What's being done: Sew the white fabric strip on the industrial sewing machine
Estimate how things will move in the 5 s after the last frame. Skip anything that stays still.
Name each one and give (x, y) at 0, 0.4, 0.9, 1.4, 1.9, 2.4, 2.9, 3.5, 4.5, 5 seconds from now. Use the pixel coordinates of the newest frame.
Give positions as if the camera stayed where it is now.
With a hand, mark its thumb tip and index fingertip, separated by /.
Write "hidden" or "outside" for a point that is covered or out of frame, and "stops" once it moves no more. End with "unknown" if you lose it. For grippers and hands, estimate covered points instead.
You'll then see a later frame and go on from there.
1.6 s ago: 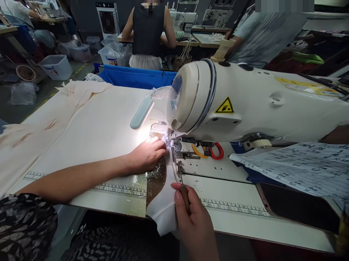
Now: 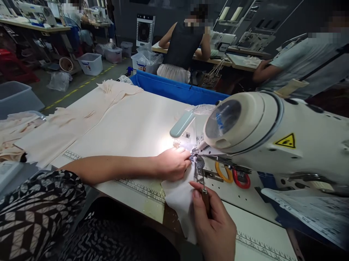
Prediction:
white fabric piece: (179, 196) (175, 200) (182, 183) (182, 182) (181, 180) (181, 180) (181, 178) (180, 195) (184, 206) (185, 205)
wooden-handled awl: (206, 197) (199, 214) (201, 189) (200, 186) (200, 184) (200, 183) (201, 183) (206, 209) (205, 225) (206, 218)
left hand: (185, 168)/(182, 166) (185, 161)/(186, 164) (193, 162)/(189, 163) (192, 162)/(191, 163) (192, 161)/(187, 162) (191, 163)/(189, 162) (191, 160)/(186, 160) (183, 162)/(188, 168) (184, 177)/(193, 169) (184, 182)/(193, 172)
right hand: (195, 190)/(190, 184) (193, 208)/(188, 195) (207, 193)/(200, 182) (205, 191)/(198, 180) (206, 190)/(198, 179) (207, 190)/(199, 178) (209, 190)/(200, 179) (211, 211)/(202, 198) (211, 233)/(201, 216) (211, 226)/(203, 211)

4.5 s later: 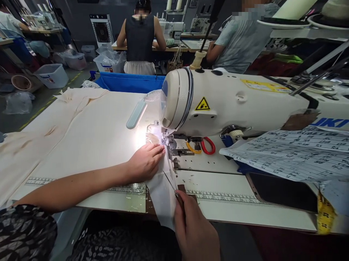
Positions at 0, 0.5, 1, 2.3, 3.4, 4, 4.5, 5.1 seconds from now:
white fabric piece: (162, 188) (163, 187) (164, 181) (165, 172) (153, 144) (154, 141) (154, 140) (155, 137)
wooden-handled awl: (178, 197) (178, 191) (175, 185) (173, 181) (194, 188) (180, 182) (165, 177) hidden
left hand: (158, 162)/(165, 152) (159, 166)/(165, 155) (160, 170)/(166, 156) (161, 167)/(163, 163) (161, 168)/(163, 162) (160, 160)/(157, 160) (160, 160)/(156, 161) (159, 156)/(157, 157)
right hand: (181, 202)/(175, 191) (181, 196)/(175, 187) (179, 190)/(173, 182) (174, 181)/(170, 176) (185, 185)/(186, 183) (173, 180)/(174, 170) (161, 171)/(160, 164) (162, 170)/(161, 161)

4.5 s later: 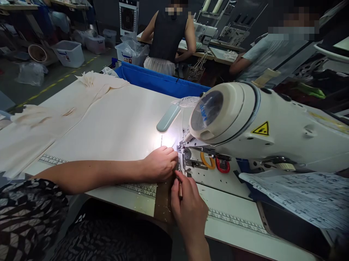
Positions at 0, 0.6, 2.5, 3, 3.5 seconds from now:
white fabric piece: (171, 145) (172, 142) hidden (179, 103) (59, 156)
wooden-handled awl: (181, 187) hidden hidden hidden (170, 203)

